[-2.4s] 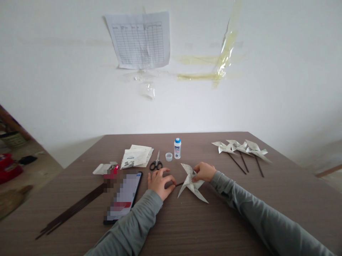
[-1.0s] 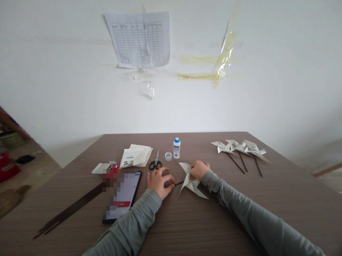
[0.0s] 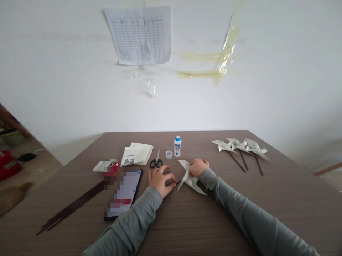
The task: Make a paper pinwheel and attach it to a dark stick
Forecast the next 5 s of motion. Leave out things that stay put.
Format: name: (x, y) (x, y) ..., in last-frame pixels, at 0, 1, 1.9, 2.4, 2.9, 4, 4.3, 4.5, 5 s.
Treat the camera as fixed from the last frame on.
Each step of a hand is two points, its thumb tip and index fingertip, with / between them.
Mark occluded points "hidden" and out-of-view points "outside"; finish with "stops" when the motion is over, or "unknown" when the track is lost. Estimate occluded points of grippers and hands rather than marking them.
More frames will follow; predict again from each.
paper pinwheel on a dark stick: (188, 178) (188, 178) (189, 177) (190, 172) (191, 164) (191, 162) (191, 159) (191, 158) (194, 155)
left hand: (171, 187)/(174, 184) (173, 186)/(175, 184) (171, 185)/(174, 182) (171, 183)/(173, 182) (171, 179)/(169, 182) (178, 179)/(177, 182) (178, 182)/(180, 182) (176, 183)/(178, 178) (175, 185)/(178, 177)
right hand: (190, 176)/(188, 175) (191, 177)/(195, 175) (190, 176)/(195, 173) unknown

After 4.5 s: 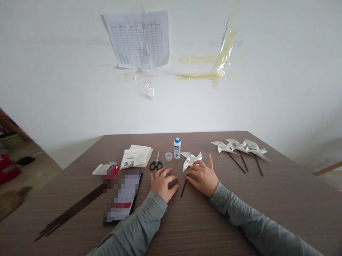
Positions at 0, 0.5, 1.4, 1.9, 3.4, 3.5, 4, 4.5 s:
paper pinwheel on a dark stick: (190, 161) (193, 158) (212, 151) stops
left hand: (176, 186)/(178, 181) (175, 188)/(178, 180) (172, 187)/(177, 180) (173, 188)/(177, 179) (123, 196)/(128, 184) stops
right hand: (187, 176)/(184, 178) (194, 174)/(191, 172) (218, 163)/(213, 163) (199, 174)/(192, 167) (188, 192)/(183, 176) stops

